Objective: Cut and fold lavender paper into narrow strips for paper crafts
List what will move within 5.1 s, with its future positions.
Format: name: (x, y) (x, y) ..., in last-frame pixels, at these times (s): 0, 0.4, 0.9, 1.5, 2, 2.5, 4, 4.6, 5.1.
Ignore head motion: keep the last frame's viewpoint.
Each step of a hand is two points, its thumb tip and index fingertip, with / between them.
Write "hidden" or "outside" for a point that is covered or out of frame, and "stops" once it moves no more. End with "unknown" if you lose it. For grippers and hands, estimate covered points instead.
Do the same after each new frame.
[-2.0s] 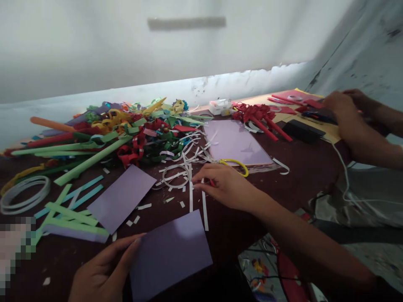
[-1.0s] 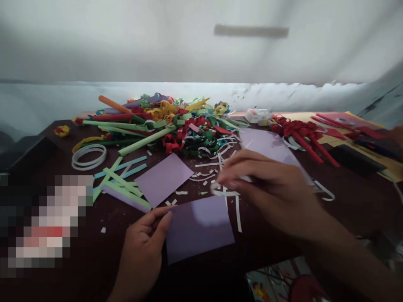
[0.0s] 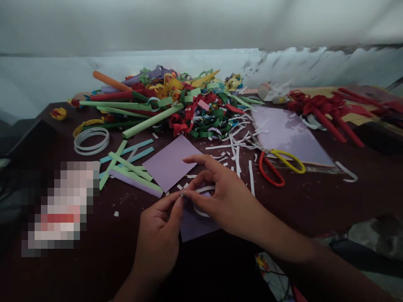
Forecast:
lavender paper sheet: (196, 221) (198, 223) (197, 222) (192, 223) (191, 222) (188, 248) (184, 226) (186, 227) (198, 223)
thin roll of double-sided tape: (205, 201) (210, 206) (213, 201) (211, 203) (211, 200) (203, 207) hidden hidden (218, 209)
left hand: (189, 195)/(192, 188) (181, 195)/(187, 192) (176, 194)/(179, 191) (180, 191)/(184, 187) (179, 193)/(182, 189) (165, 220)/(162, 218) unknown
right hand: (187, 193)/(181, 161) (191, 196)/(188, 173) (193, 190)/(189, 169) (191, 190)/(191, 169) (190, 188)/(188, 170) (184, 206)/(180, 196) (198, 198)/(199, 200) (201, 198)/(202, 202) (206, 199)/(204, 198)

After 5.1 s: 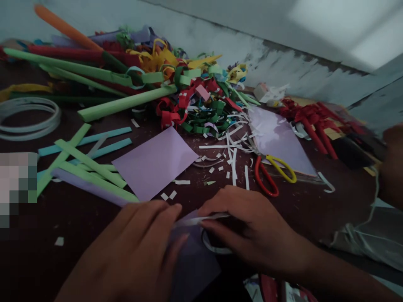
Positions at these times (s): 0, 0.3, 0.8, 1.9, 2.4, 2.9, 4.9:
lavender paper sheet: (191, 260) (215, 285) (256, 298) (304, 286) hidden hidden hidden
thin roll of double-sided tape: (217, 237) (229, 218) (227, 212) (233, 159) (245, 158) (249, 195) (222, 206)
scissors with red and yellow handles: (269, 169) (269, 169) (269, 169) (270, 166) outside outside (285, 183)
left hand: (172, 237)/(182, 210) (208, 235)/(202, 236) (246, 243)/(234, 238) (311, 225)/(264, 222) unknown
right hand: (202, 222)/(199, 220) (235, 225)/(229, 222) (252, 224)/(257, 226) (270, 174)/(278, 167) unknown

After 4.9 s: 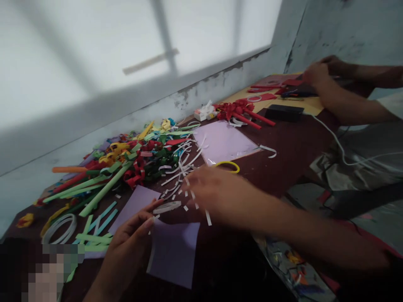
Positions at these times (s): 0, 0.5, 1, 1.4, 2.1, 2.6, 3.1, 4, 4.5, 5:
lavender paper sheet: hidden (176, 252) (169, 219) (171, 184) (175, 204) (178, 208) (178, 207) (177, 210) stops

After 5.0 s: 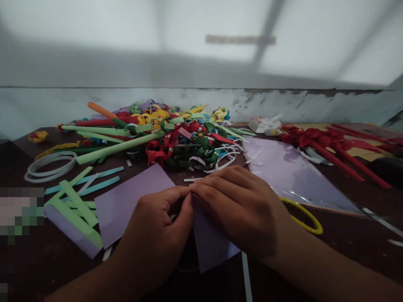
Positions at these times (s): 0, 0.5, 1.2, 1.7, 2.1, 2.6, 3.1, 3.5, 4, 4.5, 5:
lavender paper sheet: (211, 238) (215, 242) (213, 240) (209, 244) (212, 244) (213, 244) (203, 196) (134, 245) (80, 301) (97, 283) (103, 284)
white tape backing strip: hidden hidden hidden hidden hidden hidden (213, 158) (237, 145) hidden hidden hidden
left hand: (197, 194)/(210, 193) (196, 197)/(210, 203) (196, 197)/(211, 201) (196, 198)/(209, 205) (196, 196)/(210, 202) (196, 198)/(214, 201) (183, 174)/(186, 178) (81, 217)/(78, 206) outside outside outside
right hand: (199, 193)/(193, 194) (198, 191)/(194, 202) (197, 188)/(191, 195) (198, 194)/(194, 202) (195, 191)/(190, 196) (197, 191)/(191, 197) (227, 150)/(221, 157) (249, 144)/(250, 154) outside outside outside

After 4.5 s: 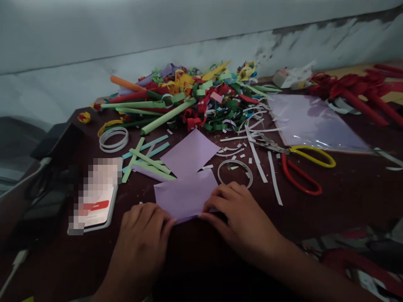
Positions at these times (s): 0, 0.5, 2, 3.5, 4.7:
right hand: (203, 212)/(203, 213) (203, 207)/(207, 209) (217, 204)/(212, 206) (200, 238)/(194, 211) (194, 216)/(194, 212)

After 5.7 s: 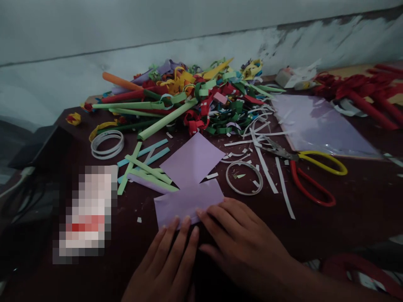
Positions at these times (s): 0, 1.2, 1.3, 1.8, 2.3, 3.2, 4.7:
lavender paper sheet: (188, 206) (189, 202) (188, 200) (191, 217) (192, 218) (187, 216) (190, 214)
left hand: (191, 267)/(198, 232) (172, 243)/(184, 224) (172, 235)/(186, 222) (176, 265)/(184, 237) unknown
right hand: (202, 245)/(195, 215) (197, 226)/(197, 219) (196, 219)/(200, 219) (205, 246)/(192, 227) (200, 262)/(188, 231) (200, 222)/(198, 228) (212, 222)/(202, 220)

